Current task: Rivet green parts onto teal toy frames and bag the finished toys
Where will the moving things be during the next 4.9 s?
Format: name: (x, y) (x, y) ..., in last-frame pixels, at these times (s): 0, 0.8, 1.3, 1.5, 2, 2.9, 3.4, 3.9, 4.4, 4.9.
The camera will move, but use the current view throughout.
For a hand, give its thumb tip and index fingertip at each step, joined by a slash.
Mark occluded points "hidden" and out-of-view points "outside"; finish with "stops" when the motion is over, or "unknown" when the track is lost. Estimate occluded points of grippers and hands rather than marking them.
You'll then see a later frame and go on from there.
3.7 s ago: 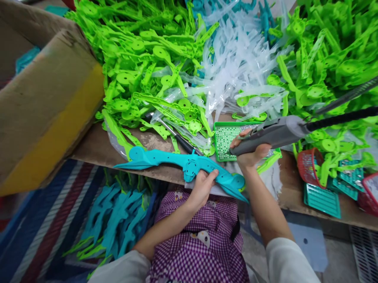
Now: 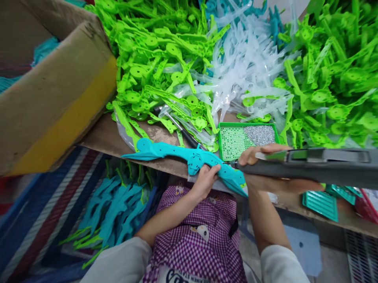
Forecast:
grey electric screwdriver: (313, 167) (272, 171) (324, 158) (331, 147) (247, 54) stops
teal toy bow with green limbs: (195, 158) (195, 159) (193, 158) (194, 160) (203, 169) (203, 171) (206, 174) (209, 171) (204, 170) (205, 173)
left hand: (223, 164)/(219, 166) (222, 166)/(215, 169) (221, 170)/(223, 166) (221, 175)/(224, 171) (226, 186)/(227, 182) (197, 190)/(195, 181) (200, 178)/(199, 178) (202, 173)/(199, 173) (207, 154)/(202, 156) (209, 158)/(204, 159)
right hand: (320, 183)/(260, 149) (258, 192)/(231, 162) (315, 171)/(273, 146) (305, 149)/(287, 134) (214, 181)/(218, 163) (215, 181)/(215, 174) (217, 183)/(214, 175) (225, 182)/(222, 174) (257, 186)/(258, 180) (256, 182)/(256, 183)

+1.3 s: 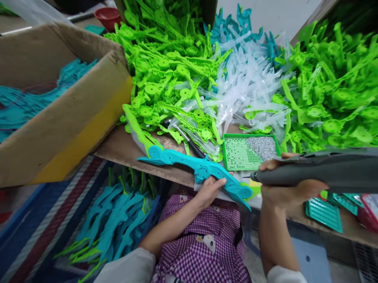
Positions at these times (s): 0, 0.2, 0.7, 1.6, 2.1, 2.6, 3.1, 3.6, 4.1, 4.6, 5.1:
grey electric screwdriver: (322, 171) (328, 162) (250, 80) (250, 80) (250, 80) (250, 80) (250, 80) (250, 80) (250, 80) (238, 107) (277, 124)
teal toy bow with green limbs: (201, 167) (202, 170) (210, 179) (212, 182) (214, 184) (217, 181) (211, 179) (212, 182) (223, 184) (231, 194) (231, 194)
left hand: (228, 180)/(229, 175) (228, 185)/(230, 180) (233, 195)/(233, 191) (206, 199)/(205, 191) (208, 188)/(208, 188) (210, 183)/(208, 183) (213, 164)/(209, 166) (216, 167)/(210, 169) (213, 185)/(213, 172) (272, 127)/(285, 63) (276, 169)/(290, 111)
right hand: (315, 184)/(277, 160) (305, 164)/(288, 149) (222, 191)/(225, 173) (222, 191)/(222, 184) (225, 193)/(221, 185) (232, 191)/(229, 184) (261, 195)/(262, 189) (260, 191)/(260, 193) (282, 142)/(286, 124) (234, 124)/(248, 113) (262, 145)/(260, 139)

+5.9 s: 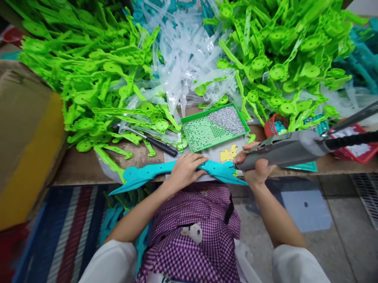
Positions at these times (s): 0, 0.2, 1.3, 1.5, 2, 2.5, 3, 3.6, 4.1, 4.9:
grey electric screwdriver: (282, 151) (278, 148) (239, 141) (232, 145) (285, 158) (323, 182) (307, 186) (304, 182) (307, 172) (231, 131)
teal toy bow with green limbs: (188, 167) (187, 166) (185, 167) (186, 167) (186, 167) (185, 166) (185, 166) (186, 166) (186, 166) (180, 167)
left hand: (207, 172)/(209, 159) (207, 172)/(208, 159) (177, 174)/(181, 159) (177, 174)/(180, 159) (176, 172)/(179, 159) (176, 170)/(179, 158) (177, 171)/(179, 157) (177, 171)/(180, 157) (177, 172)/(180, 158) (178, 167)/(177, 148)
right hand: (260, 162)/(238, 152) (247, 157)/(234, 155) (204, 157)/(197, 148) (200, 158)/(195, 148) (250, 171)/(231, 150) (292, 190)/(265, 163) (278, 194)/(259, 174) (270, 192)/(254, 168) (282, 190)/(261, 163) (175, 149)/(168, 132)

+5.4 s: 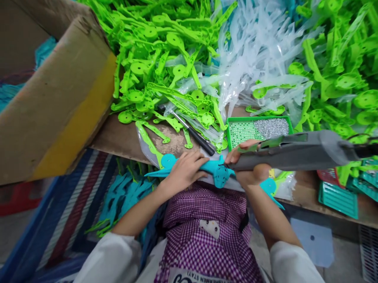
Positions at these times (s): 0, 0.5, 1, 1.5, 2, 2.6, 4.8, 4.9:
grey electric screwdriver: (292, 153) (260, 155) (308, 167) (236, 148) (239, 150) (213, 146) (168, 155) (167, 155)
left hand: (209, 176)/(211, 160) (208, 172)/(209, 162) (190, 176)/(192, 153) (187, 174)/(188, 157) (187, 175)/(187, 157) (177, 182)/(173, 155) (182, 179)/(179, 156) (182, 180)/(179, 156)
right hand: (263, 173)/(240, 149) (230, 167)/(220, 157) (279, 182)/(253, 150) (198, 168)/(195, 151) (211, 161)/(204, 147) (193, 163)/(183, 150) unknown

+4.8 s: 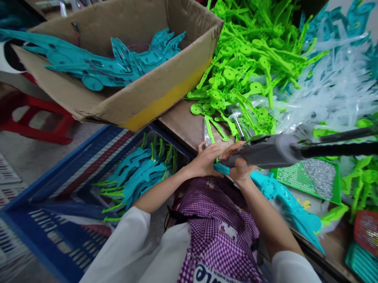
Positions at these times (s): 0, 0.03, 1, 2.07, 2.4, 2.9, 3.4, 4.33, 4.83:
grey electric screwdriver: (272, 153) (272, 153) (275, 146) (266, 160) (329, 154) (297, 146) (296, 130) (249, 142) (342, 147)
teal toy bow with green limbs: (260, 181) (262, 181) (263, 182) (263, 185) (261, 180) (270, 187) (301, 208) (267, 185) (271, 187)
left hand: (225, 176)/(229, 154) (225, 177)/(230, 154) (207, 163)/(207, 163) (207, 163)/(208, 163) (206, 163)/(208, 163) (208, 162)/(205, 151) (323, 159)/(330, 101) (216, 165)/(213, 162) (234, 179)/(235, 160)

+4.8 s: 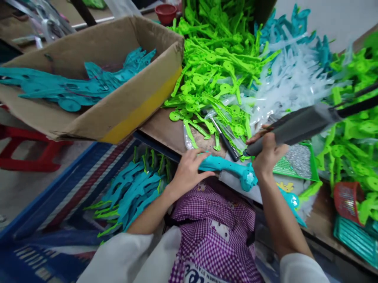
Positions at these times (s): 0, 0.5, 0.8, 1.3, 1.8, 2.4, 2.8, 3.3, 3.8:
grey electric screwdriver: (292, 128) (355, 56) stops
left hand: (215, 173)/(213, 156) (261, 196)/(277, 172) (287, 218)/(304, 197) (291, 215)/(306, 197) (290, 216)/(305, 197) (335, 237)/(324, 227) (326, 238)/(322, 227) (231, 170)/(235, 161) (237, 171)/(239, 161)
right hand: (267, 132)/(259, 130) (312, 197)/(311, 189) (329, 208)/(316, 197) (304, 205)/(299, 191) (302, 203)/(296, 190) (302, 208)/(297, 193) (302, 211)/(295, 193) (301, 205)/(292, 192) (303, 209)/(293, 195)

